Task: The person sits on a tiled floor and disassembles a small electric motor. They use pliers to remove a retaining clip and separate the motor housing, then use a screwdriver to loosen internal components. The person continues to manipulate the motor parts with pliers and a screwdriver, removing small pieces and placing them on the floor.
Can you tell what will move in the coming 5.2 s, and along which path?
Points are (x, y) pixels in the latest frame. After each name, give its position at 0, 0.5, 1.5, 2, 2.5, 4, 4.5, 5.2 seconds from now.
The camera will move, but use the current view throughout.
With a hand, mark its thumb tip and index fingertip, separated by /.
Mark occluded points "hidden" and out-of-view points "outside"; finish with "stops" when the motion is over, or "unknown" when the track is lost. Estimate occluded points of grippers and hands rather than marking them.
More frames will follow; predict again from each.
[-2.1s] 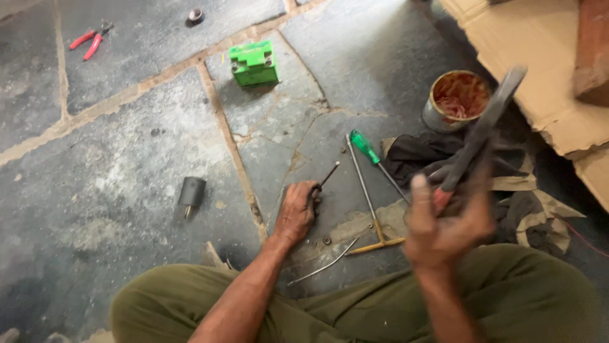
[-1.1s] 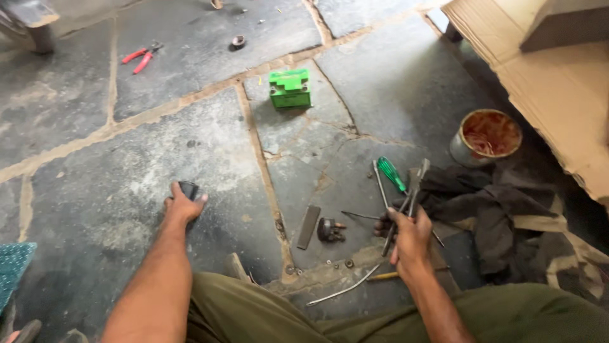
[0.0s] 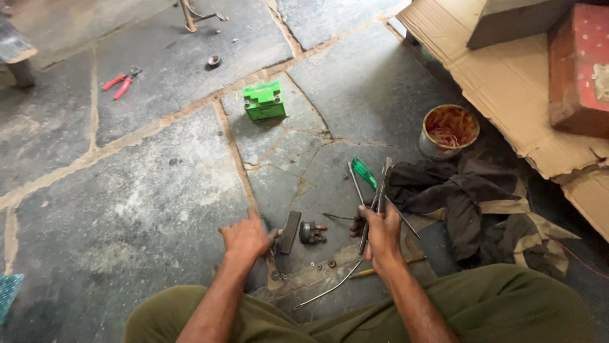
large steel pliers with red grip remnant: (379, 198) (378, 195) (381, 196) (380, 193) (369, 189) (365, 180) (377, 181) (379, 181)
thin metal punch rod: (343, 217) (337, 213) (339, 213) (341, 210) (335, 212) (326, 202) (334, 206) (333, 203)
black cylindrical motor housing: (276, 208) (274, 211) (260, 222) stops
black motor end cap with terminals: (310, 232) (310, 232) (308, 228) (307, 224) (310, 219) (320, 223) stops
left hand: (280, 232)/(248, 214) (288, 220)/(269, 213) (312, 240)/(305, 218) (315, 235)/(306, 216) (309, 212)/(307, 203) (324, 213)/(327, 204) stops
right hand: (362, 208)/(365, 205) (361, 205)/(363, 203) (365, 204)/(365, 202) (364, 202)/(363, 200) (354, 200)/(353, 197) (349, 200)/(357, 182) (357, 195)/(363, 182) (361, 202)/(375, 177)

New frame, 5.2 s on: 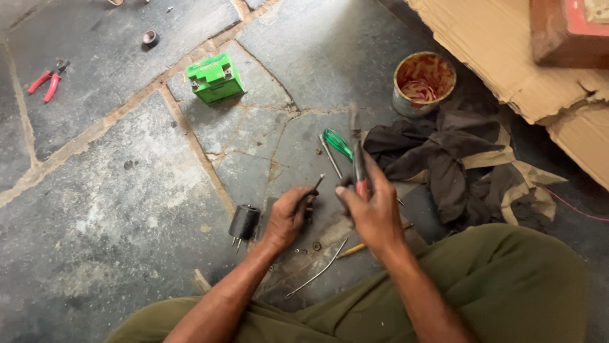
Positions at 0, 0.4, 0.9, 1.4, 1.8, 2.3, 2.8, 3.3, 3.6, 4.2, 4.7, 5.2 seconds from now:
large steel pliers with red grip remnant: (359, 160) (333, 187) (377, 146) (375, 141) (372, 143) (327, 180) (327, 180) (349, 151) (348, 154) (346, 155) (333, 158) (334, 151)
thin metal punch rod: (315, 187) (314, 188) (296, 177) (299, 183) (303, 184) (303, 182) (300, 184) (274, 172) (289, 180) stops
black motor end cap with terminals: (306, 212) (305, 213) (300, 208) (302, 211) (303, 211) (300, 211) (297, 212) (288, 215) (293, 213) stops
left hand: (308, 199)/(311, 190) (308, 199)/(309, 190) (300, 191)/(302, 185) (301, 196)/(303, 190) (303, 196)/(303, 189) (300, 195)/(299, 188) (296, 196)/(295, 188) (280, 183)/(282, 179) (291, 193)/(294, 189) (288, 192)/(286, 188) stops
right hand: (340, 189)/(354, 156) (341, 218)/(338, 168) (359, 177)/(385, 132) (357, 174)/(381, 128) (354, 177)/(375, 132) (335, 210)/(332, 166) (338, 210)/(333, 168) (347, 186)/(357, 139) (345, 187)/(356, 143) (343, 189)/(354, 141) (334, 195)/(341, 143) (335, 194)/(343, 143)

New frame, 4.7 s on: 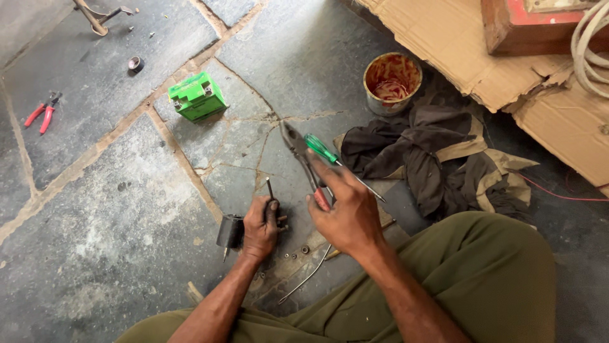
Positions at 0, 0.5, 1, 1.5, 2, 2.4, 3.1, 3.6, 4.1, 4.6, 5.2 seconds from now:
large steel pliers with red grip remnant: (306, 166) (301, 159) (282, 207) (328, 153) (325, 154) (328, 157) (326, 160) (326, 159) (327, 159) (332, 178) (321, 203)
thin metal punch rod: (270, 191) (273, 192) (273, 206) (263, 189) (257, 195) (252, 198) (264, 186) (282, 202) (266, 192) (268, 180) (263, 186)
black motor end cap with terminals: (281, 220) (281, 220) (280, 220) (280, 217) (285, 213) (279, 214) (279, 211) (280, 225) (294, 224) (294, 224) (298, 218)
left hand: (274, 203)/(274, 200) (276, 203)/(276, 200) (272, 210)/(276, 204) (269, 196)/(269, 190) (284, 211)/(286, 200) (267, 211)/(250, 216) (283, 223)/(270, 204) (279, 240)/(271, 211) (273, 217)/(266, 219) (279, 195)/(282, 191) (277, 195)/(284, 196)
right hand: (311, 200)/(312, 150) (307, 200)/(308, 151) (302, 232)/(284, 196) (317, 186)/(330, 144) (314, 189)/(329, 155) (314, 188)/(327, 161) (312, 189)/(327, 161) (312, 190)/(326, 162) (312, 189)/(327, 162) (319, 202)/(328, 193) (301, 235)/(322, 215)

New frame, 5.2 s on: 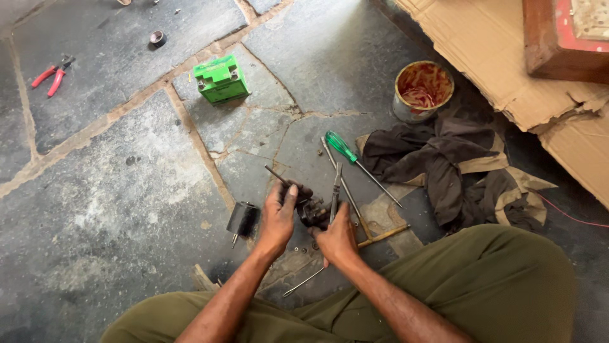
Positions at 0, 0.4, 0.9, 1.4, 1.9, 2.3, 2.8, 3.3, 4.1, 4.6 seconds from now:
large steel pliers with red grip remnant: (335, 200) (330, 198) (326, 201) (322, 202) (324, 204) (355, 188) (344, 166) (342, 177) (342, 172) (334, 181)
thin metal punch rod: (280, 177) (275, 179) (290, 177) (300, 179) (300, 176) (305, 182) (313, 192) stops
left hand: (294, 188)/(299, 190) (290, 188)/(296, 191) (302, 191)/(302, 185) (304, 197)/(305, 185) (305, 204)/(301, 193) (306, 205)/(302, 196) (304, 208)/(307, 200) stops
right hand: (312, 230)/(334, 213) (306, 228)/(327, 209) (305, 227)/(327, 211) (304, 228)/(326, 209) (306, 230)/(325, 215) (338, 197)/(346, 191) (350, 205)/(357, 150) (353, 215)/(352, 162) (353, 209)/(355, 158) (343, 218)/(342, 168)

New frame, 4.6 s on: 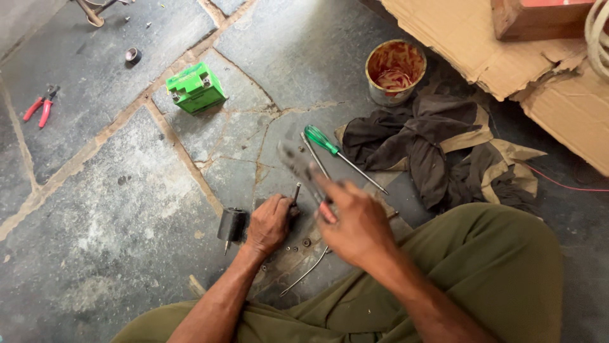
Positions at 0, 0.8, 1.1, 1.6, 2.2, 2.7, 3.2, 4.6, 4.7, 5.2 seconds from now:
large steel pliers with red grip remnant: (306, 178) (302, 193) (312, 187) (334, 170) (346, 172) (341, 171) (337, 170) stops
thin metal punch rod: (296, 194) (294, 199) (297, 197) (281, 195) (261, 194) (254, 180) (257, 184) (277, 175) stops
black motor end cap with terminals: (292, 212) (289, 211) (288, 211) (276, 218) (284, 222) (282, 216) (281, 200) (287, 199) stops
left hand: (290, 208)/(290, 200) (287, 209)/(288, 201) (287, 209)/(286, 199) (286, 236)/(264, 213) (282, 226)/(275, 208) (262, 198)/(271, 191) (267, 184)/(268, 176) (279, 186)/(281, 179) stops
right hand: (320, 215)/(313, 164) (322, 230)/(308, 182) (310, 222)/(322, 177) (339, 196)/(334, 155) (349, 198)/(344, 157) (344, 195)/(337, 159) (339, 193)/(333, 159) (336, 189)/(334, 153) stops

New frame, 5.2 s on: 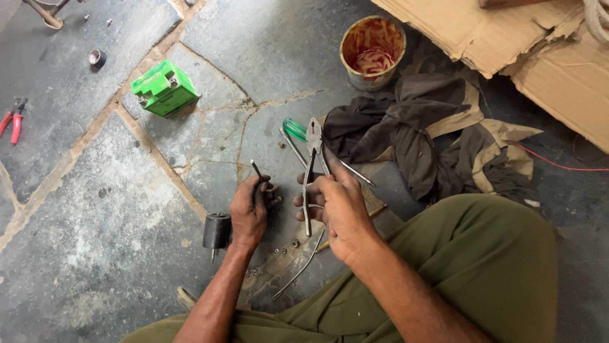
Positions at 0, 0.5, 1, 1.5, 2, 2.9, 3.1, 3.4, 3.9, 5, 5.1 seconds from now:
large steel pliers with red grip remnant: (314, 162) (273, 163) (266, 178) (294, 145) (291, 145) (288, 143) (278, 141) (268, 177) (317, 153) (328, 170) (324, 167)
thin metal punch rod: (258, 172) (259, 178) (259, 177) (238, 169) (248, 165) (257, 168) (261, 169) (261, 178) hidden (238, 186) (228, 181)
black motor end cap with terminals: (271, 197) (270, 197) (267, 199) (262, 201) (264, 199) (268, 198) (271, 196) (270, 198) (260, 204) (268, 216) (268, 216)
left hand: (261, 186)/(263, 177) (262, 188)/(263, 181) (259, 190)/(261, 181) (245, 179)/(250, 174) (254, 179)/(256, 173) (260, 183)/(261, 176) (260, 184)/(262, 175) (259, 187)/(259, 178) (243, 190)/(230, 198) (240, 202)/(242, 202) (229, 196)/(228, 186)
right hand: (316, 185)/(315, 145) (294, 207)/(272, 149) (289, 208)/(261, 164) (295, 182)/(298, 134) (293, 182)/(297, 134) (299, 184)/(296, 131) (297, 181)/(290, 134) (292, 206)/(268, 167) (304, 178)/(305, 154) (316, 197)/(315, 174) (311, 195)/(314, 177)

